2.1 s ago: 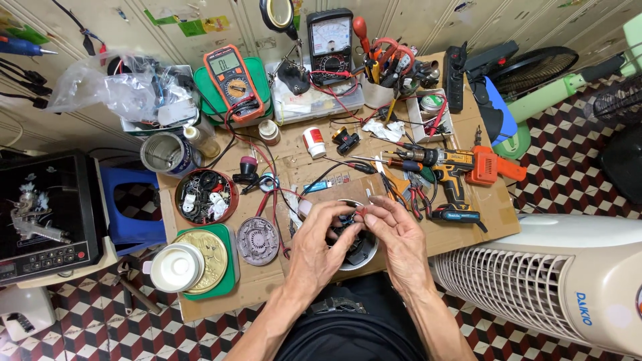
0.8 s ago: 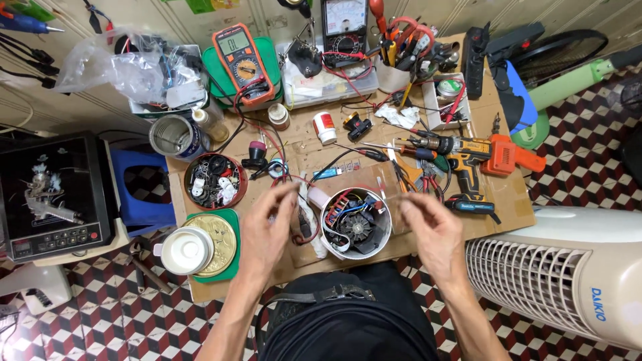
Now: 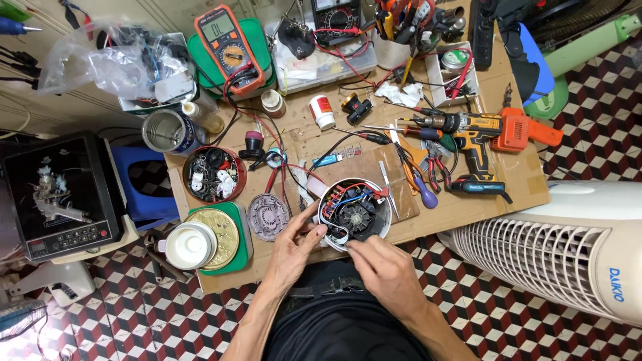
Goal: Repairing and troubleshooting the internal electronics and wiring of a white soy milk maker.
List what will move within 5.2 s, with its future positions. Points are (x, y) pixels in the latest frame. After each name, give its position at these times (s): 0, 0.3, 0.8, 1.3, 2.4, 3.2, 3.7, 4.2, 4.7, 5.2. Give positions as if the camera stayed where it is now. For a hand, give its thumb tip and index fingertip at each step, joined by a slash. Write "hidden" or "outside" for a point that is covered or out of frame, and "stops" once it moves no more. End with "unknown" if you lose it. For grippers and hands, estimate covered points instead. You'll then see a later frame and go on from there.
white soy milk maker: (354, 214) (354, 213) (357, 213) (348, 216) (371, 173) (353, 201) (357, 215) (375, 219) (379, 222) (374, 239)
left hand: (324, 232)/(318, 206) (306, 209)/(310, 192) (320, 199)/(319, 191) (328, 230)/(340, 226) (312, 186)/(319, 179) (324, 236)/(293, 225) (313, 256)/(299, 247) (310, 279)/(303, 252) (306, 303)/(316, 275) (323, 317)/(304, 284)
right hand: (354, 254)/(353, 243) (402, 208)/(407, 187) (394, 214)/(388, 197) (332, 263)/(319, 190) (399, 155)/(395, 124) (408, 156)/(375, 161) (412, 162)/(377, 172) (434, 177)/(397, 159) (446, 203)/(417, 134) (429, 231)/(424, 140)

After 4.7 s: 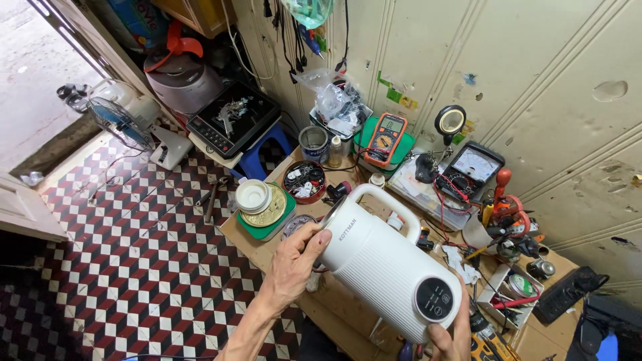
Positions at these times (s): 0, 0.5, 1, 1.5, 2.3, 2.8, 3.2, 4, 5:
white soy milk maker: (387, 266) (377, 262) (355, 258) (354, 270) (355, 269) (346, 261) (352, 263) (370, 287) (367, 266)
left hand: (326, 233)/(333, 242) (332, 236)/(332, 228) (369, 299)/(360, 292) (352, 301)/(355, 292) (354, 302)/(333, 264) (344, 300)/(331, 259) (341, 291)/(334, 258) (331, 299)/(316, 274) (361, 280)/(352, 239)
right hand: (433, 319)/(455, 277) (403, 329)/(456, 270) (388, 251)/(390, 226) (375, 258)/(371, 245) (349, 227)/(365, 190) (333, 267)/(349, 224) (344, 277)/(358, 230) (415, 268)/(417, 241) (361, 292)/(368, 236)

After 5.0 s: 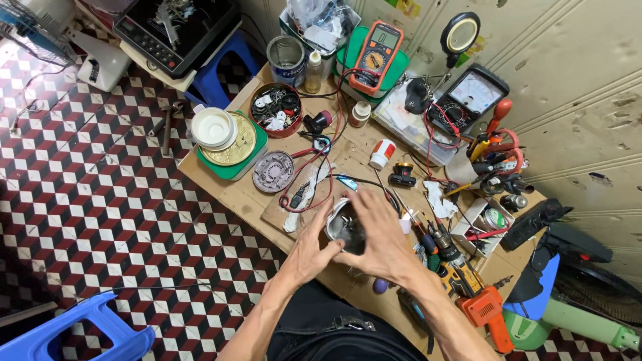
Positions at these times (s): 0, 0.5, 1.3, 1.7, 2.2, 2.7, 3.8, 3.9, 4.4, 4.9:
white soy milk maker: (348, 229) (364, 229) (350, 228) (346, 232) (333, 230) (334, 230) (330, 219) (328, 218) stops
left hand: (341, 246)/(330, 197) (370, 258)/(365, 192) (323, 220)/(291, 197) (302, 223)/(301, 222) (289, 229)/(292, 230) (291, 234)/(293, 232) (299, 243)/(291, 237) (302, 250)/(292, 236) (296, 244)/(293, 238) (295, 239)/(294, 237)
right hand: (341, 256)/(350, 194) (385, 236)/(380, 219) (416, 218)/(414, 202) (403, 216)/(381, 216) (354, 227)/(368, 216) (368, 218)/(373, 207) (329, 248)/(327, 197) (331, 248)/(329, 195) (330, 246)/(327, 191) (331, 246)/(327, 189)

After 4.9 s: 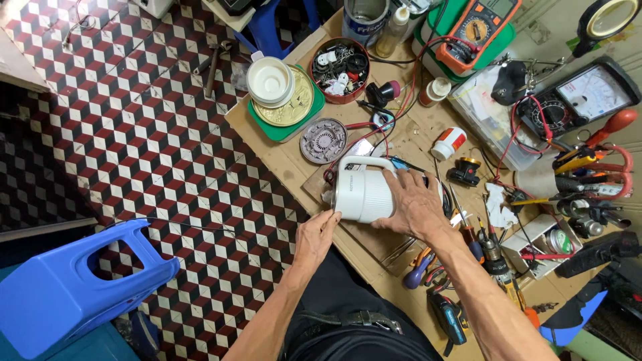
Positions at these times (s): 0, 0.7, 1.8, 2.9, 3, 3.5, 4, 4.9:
white soy milk maker: (379, 196) (378, 187) (391, 179) (400, 218) (404, 217) (407, 217) (407, 224) (401, 219)
left hand: (338, 216)/(336, 212) (366, 181)/(358, 177) (390, 152)/(373, 161) (356, 182)/(363, 177) (367, 185)/(376, 178) (384, 197)/(391, 182) (382, 192)/(394, 182) (338, 190)/(351, 181)
right hand: (375, 231)/(384, 168) (382, 217)/(399, 163) (381, 208)/(418, 159) (457, 213)/(433, 207) (457, 211)/(427, 208) (455, 213)/(429, 209) (468, 221)/(437, 209) (463, 229)/(444, 214)

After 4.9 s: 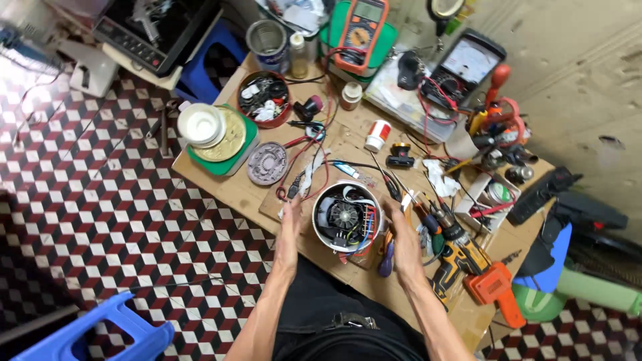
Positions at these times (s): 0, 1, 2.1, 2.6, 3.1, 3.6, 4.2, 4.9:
white soy milk maker: (347, 218) (380, 201) (403, 205) (385, 220) (336, 222) (343, 229) stops
left hand: (283, 207)/(298, 196) (313, 224)/(316, 216) (324, 203)/(336, 204) (302, 200)/(312, 192) (304, 203)/(320, 198) (302, 211)/(311, 209) (318, 224)/(311, 208) (315, 221)/(315, 202)
right hand: (399, 212)/(385, 203) (415, 221)/(412, 219) (408, 218)/(407, 215) (419, 236)/(421, 220) (357, 231)/(352, 222) (360, 233)/(360, 214) (348, 222)/(360, 205) (343, 223)/(354, 207)

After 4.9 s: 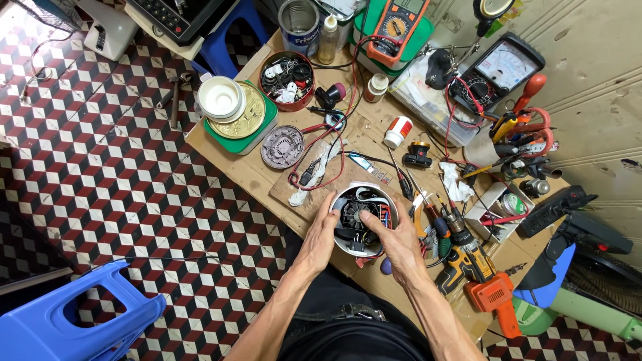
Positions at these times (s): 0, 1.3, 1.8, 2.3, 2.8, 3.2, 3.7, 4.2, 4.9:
white soy milk maker: (363, 220) (334, 218) (345, 215) (343, 214) (346, 213) (323, 212) (366, 198) (389, 191) (357, 205)
left hand: (333, 211)/(333, 192) (307, 217)/(306, 213) (314, 219)/(314, 209) (316, 219)/(313, 205) (320, 229)/(317, 207) (307, 224)/(307, 216) (337, 218)/(326, 199) (334, 207)/(339, 192) (343, 234)/(345, 221)
right hand: (363, 215)/(373, 200) (330, 254)/(356, 184) (324, 248)/(342, 181) (324, 246)/(342, 179) (320, 246)/(341, 179) (323, 242)/(344, 178) (369, 205)/(411, 155) (426, 190)/(439, 158) (351, 228)/(366, 162)

